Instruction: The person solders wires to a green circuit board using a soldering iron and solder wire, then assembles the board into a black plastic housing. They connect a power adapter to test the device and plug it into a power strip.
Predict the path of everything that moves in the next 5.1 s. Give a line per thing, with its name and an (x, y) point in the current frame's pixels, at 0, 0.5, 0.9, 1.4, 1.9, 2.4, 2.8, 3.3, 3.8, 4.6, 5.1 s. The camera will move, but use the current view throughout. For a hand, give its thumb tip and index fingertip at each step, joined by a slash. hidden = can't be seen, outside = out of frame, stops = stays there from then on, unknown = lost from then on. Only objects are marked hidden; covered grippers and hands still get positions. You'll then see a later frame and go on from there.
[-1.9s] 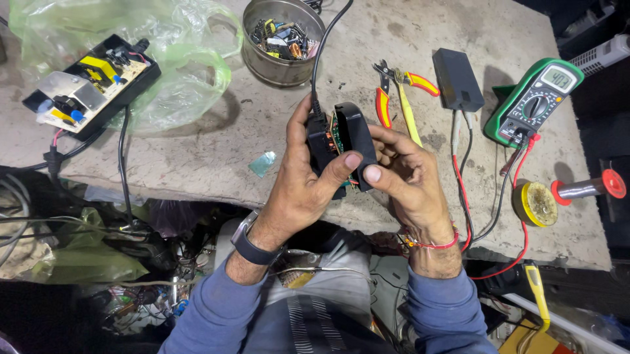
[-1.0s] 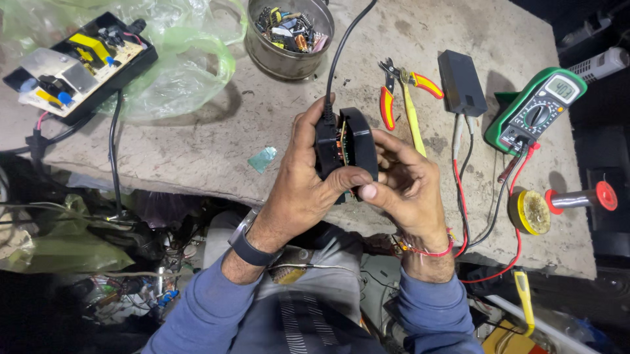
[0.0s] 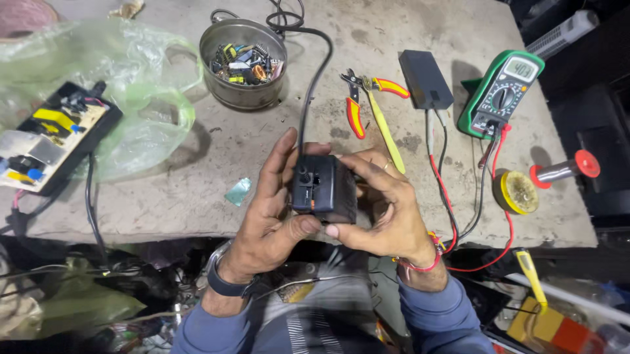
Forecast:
black power adapter with cable: (324, 187) (317, 174) (299, 172) (298, 166) (295, 164) (300, 174) (303, 172) (305, 176) (307, 182) (271, 195) (282, 209)
left hand: (319, 227)/(292, 133) (311, 209)/(283, 129) (281, 182)/(276, 132) (291, 182)/(268, 127) (292, 183)/(265, 124) (303, 204)/(275, 131) (305, 206)/(277, 134) (310, 208)/(281, 136) (316, 218)/(285, 141) (301, 211)/(246, 138) (288, 239)/(239, 147)
right hand: (332, 228)/(340, 158) (320, 218)/(338, 140) (324, 182)/(333, 132) (317, 194)/(335, 129) (312, 203)/(328, 134) (316, 210)/(330, 136) (321, 206)/(340, 139) (320, 210)/(329, 148) (321, 223)/(327, 162) (287, 242)/(292, 201) (305, 240)/(298, 186)

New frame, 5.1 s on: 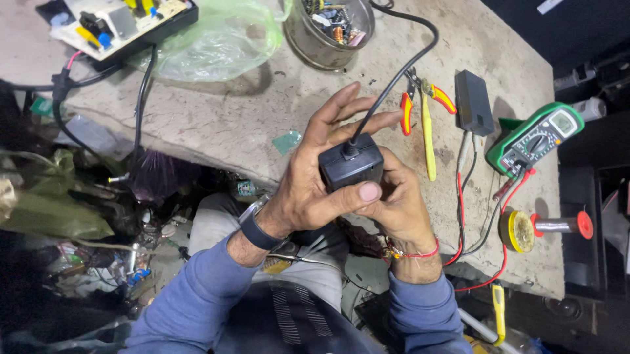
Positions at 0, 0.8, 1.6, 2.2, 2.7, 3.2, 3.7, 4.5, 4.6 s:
black power adapter with cable: (351, 165) (380, 173) (417, 172) (415, 188) (388, 164) (372, 158) (257, 283) outside outside
left hand: (371, 190)/(348, 90) (357, 190)/(361, 152) (388, 179)/(370, 104) (377, 183)/(410, 152) (347, 178)/(379, 134) (355, 199)/(355, 139) (223, 346)/(209, 232) (158, 347)/(173, 275) (199, 338)/(176, 275)
right hand: (355, 203)/(354, 153) (378, 204)/(403, 162) (404, 200)/(461, 167) (388, 207)/(454, 178) (375, 191)/(410, 175) (351, 191)/(361, 181) (283, 298)/(300, 256) (337, 188)/(341, 190) (347, 194)/(354, 196)

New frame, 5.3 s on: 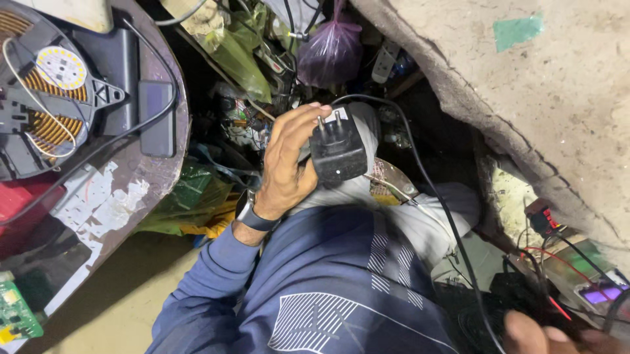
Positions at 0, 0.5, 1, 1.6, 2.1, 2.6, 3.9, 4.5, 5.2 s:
black power adapter with cable: (338, 149) (280, 88) (278, 93) (280, 16) outside outside hidden hidden hidden
left hand: (325, 149)/(316, 119) (286, 114)/(239, 67) (279, 111)/(247, 80) (295, 68)/(210, 2) unknown
right hand: (474, 283)/(498, 304) (371, 205)/(388, 199) (385, 175)/(393, 162) (541, 202)/(569, 178) outside outside unknown

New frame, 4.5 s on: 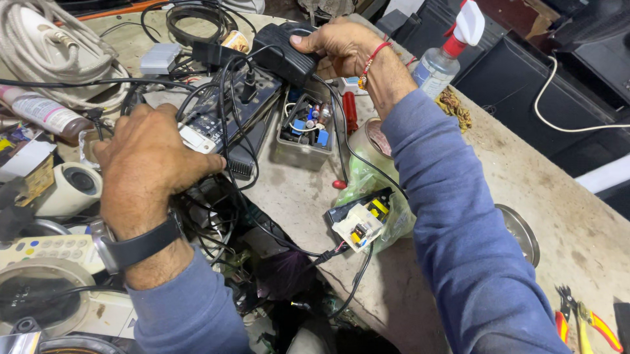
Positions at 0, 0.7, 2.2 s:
black power adapter with cable: (283, 54) (288, 56) (296, 102)
grey power strip: (228, 106) (228, 106) (225, 127)
left hand: (225, 169)/(177, 128) (206, 175)/(171, 123) (187, 181)/(160, 115)
right hand: (296, 42)/(300, 46) (298, 47)/(309, 50) (313, 106)/(333, 93)

